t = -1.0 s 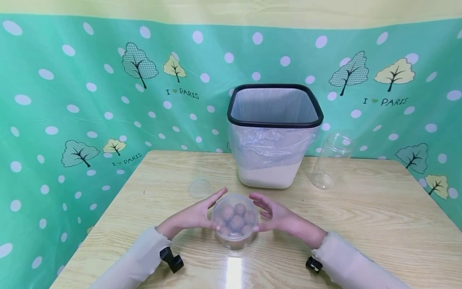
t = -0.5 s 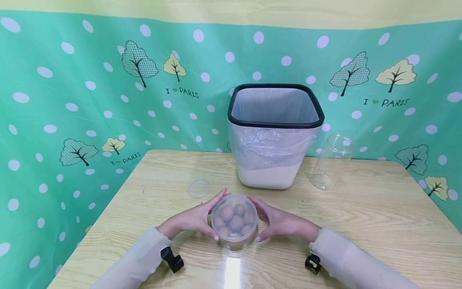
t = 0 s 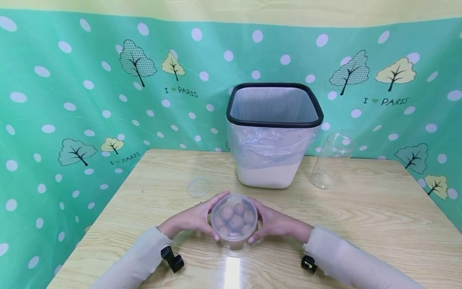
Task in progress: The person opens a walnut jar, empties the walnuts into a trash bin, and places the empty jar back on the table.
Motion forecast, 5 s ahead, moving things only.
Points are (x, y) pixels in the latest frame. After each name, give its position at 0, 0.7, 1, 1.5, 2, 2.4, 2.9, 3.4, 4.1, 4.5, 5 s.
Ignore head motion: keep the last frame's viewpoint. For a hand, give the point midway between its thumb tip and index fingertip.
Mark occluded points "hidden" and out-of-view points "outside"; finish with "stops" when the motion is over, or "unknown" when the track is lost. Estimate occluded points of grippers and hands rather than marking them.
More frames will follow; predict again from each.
clear round plastic jar: (234, 223) (246, 212) (253, 204) (261, 199) (267, 197) (272, 197) (274, 193) (275, 192) (280, 197) (274, 213) (274, 215)
large translucent round lid: (234, 217) (246, 204) (253, 197) (261, 192) (267, 193) (272, 195) (275, 190) (275, 187) (281, 191) (275, 209) (274, 211)
bunch of brown walnuts: (235, 218) (246, 207) (253, 199) (261, 194) (268, 195) (272, 197) (274, 192) (276, 191) (279, 193) (274, 209) (275, 211)
left hand: (221, 215) (232, 201) (239, 193) (247, 188) (255, 192) (261, 194) (265, 190) (266, 188) (260, 186) (259, 199) (258, 206)
right hand: (242, 220) (255, 206) (263, 200) (266, 199) (272, 198) (276, 200) (277, 196) (278, 194) (284, 199) (282, 212) (281, 215)

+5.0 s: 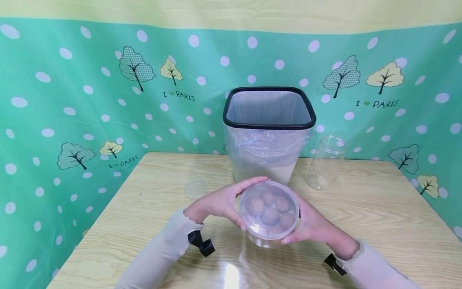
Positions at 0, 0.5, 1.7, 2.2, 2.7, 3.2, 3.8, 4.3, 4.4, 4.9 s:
clear round plastic jar: (269, 214) (269, 214) (275, 210) (272, 216) (275, 199) (273, 193) (272, 192) (278, 194) (280, 194) (287, 194)
large translucent round lid: (269, 210) (268, 211) (276, 202) (272, 209) (273, 192) (271, 186) (268, 184) (263, 185) (261, 186) (246, 186)
bunch of brown walnuts: (270, 210) (271, 212) (274, 206) (271, 213) (274, 195) (272, 190) (272, 191) (278, 192) (281, 193) (287, 193)
left hand: (253, 205) (254, 206) (254, 189) (256, 197) (258, 189) (257, 184) (254, 181) (248, 184) (247, 184) (233, 183)
right hand: (276, 214) (275, 214) (282, 208) (279, 213) (278, 199) (276, 194) (276, 195) (280, 194) (282, 195) (288, 195)

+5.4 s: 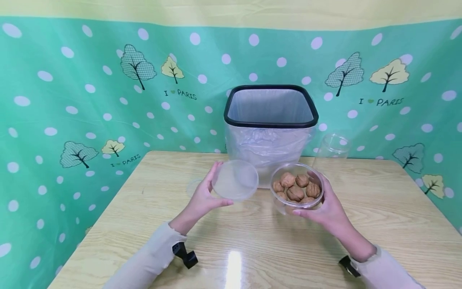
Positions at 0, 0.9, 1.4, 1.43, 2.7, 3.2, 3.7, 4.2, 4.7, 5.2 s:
clear round plastic jar: (297, 191) (303, 192) (309, 189) (309, 189) (351, 143) (354, 116) (349, 98) (347, 92) (339, 86) (331, 79)
large translucent round lid: (235, 181) (227, 198) (229, 206) stops
bunch of brown walnuts: (297, 189) (303, 189) (308, 187) (308, 187) (350, 144) (351, 118) (348, 100) (347, 93) (339, 88) (331, 83)
left hand: (222, 181) (217, 197) (218, 200) (217, 199) (219, 131) (225, 110) (231, 103) stops
right hand: (301, 191) (307, 192) (313, 190) (313, 190) (359, 142) (361, 114) (353, 97) (349, 91) (342, 84) (335, 79)

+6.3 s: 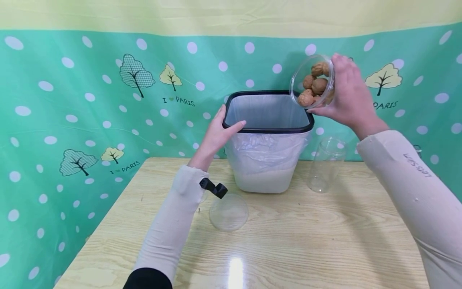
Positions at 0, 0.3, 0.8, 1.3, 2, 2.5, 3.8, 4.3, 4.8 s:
bunch of brown walnuts: (315, 85) (312, 85) (308, 85) (306, 85) (306, 87) (306, 86) (312, 86) stops

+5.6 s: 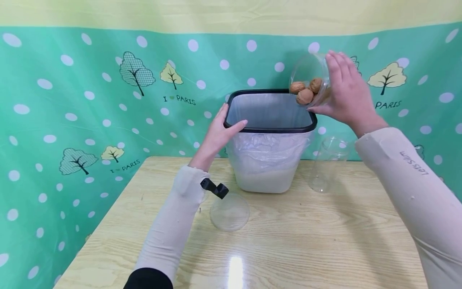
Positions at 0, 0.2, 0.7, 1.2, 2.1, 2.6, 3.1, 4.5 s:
bunch of brown walnuts: (306, 91) (307, 91) (305, 89) (306, 93) (306, 94) (301, 99) (310, 98) (309, 98)

